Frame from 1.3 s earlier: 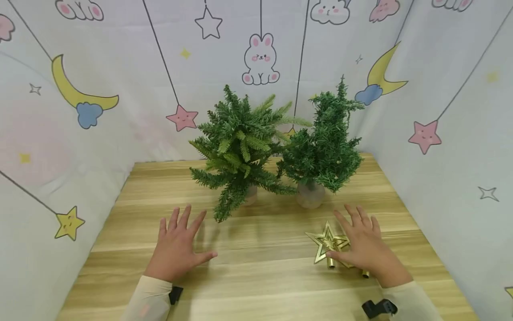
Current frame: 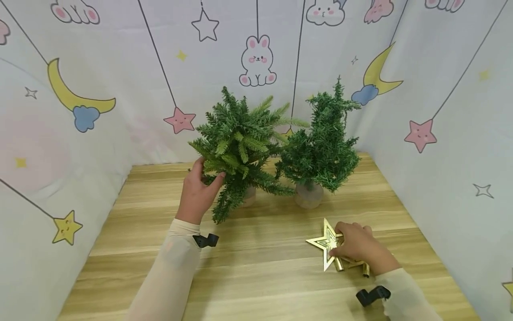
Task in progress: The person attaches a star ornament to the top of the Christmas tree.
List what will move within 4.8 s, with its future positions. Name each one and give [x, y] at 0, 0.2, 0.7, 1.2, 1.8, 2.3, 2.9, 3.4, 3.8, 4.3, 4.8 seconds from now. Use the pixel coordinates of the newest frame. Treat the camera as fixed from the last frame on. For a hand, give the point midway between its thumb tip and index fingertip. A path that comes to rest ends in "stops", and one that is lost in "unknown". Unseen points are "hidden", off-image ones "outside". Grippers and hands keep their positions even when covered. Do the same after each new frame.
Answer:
gold star tree topper: [329, 243] [331, 244] [338, 198] [301, 91] [222, 56] [217, 68] [221, 74] [225, 70] [219, 72] stops
left hand: [212, 163] [211, 161] [212, 161] [213, 162] [214, 163] [215, 164] [214, 164] [214, 164] [215, 164] [213, 165] [232, 191]
right hand: [325, 242] [331, 240] [344, 191] [317, 87] [239, 51] [232, 62] [235, 71] [240, 64] [237, 63] [249, 57] [334, 108]

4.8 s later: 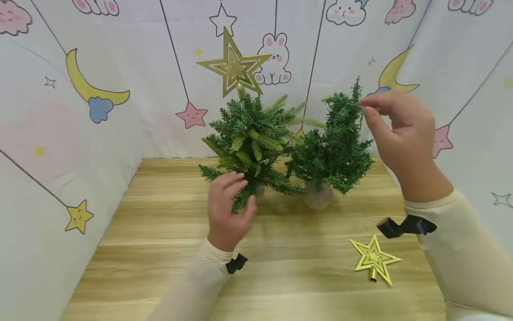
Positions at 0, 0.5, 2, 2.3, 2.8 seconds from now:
gold star tree topper: [374, 257] [374, 257] [421, 174] [435, 64] hidden
left hand: [246, 188] [317, 174] unknown
right hand: [356, 108] [375, 217] [419, 171] [436, 67] unknown

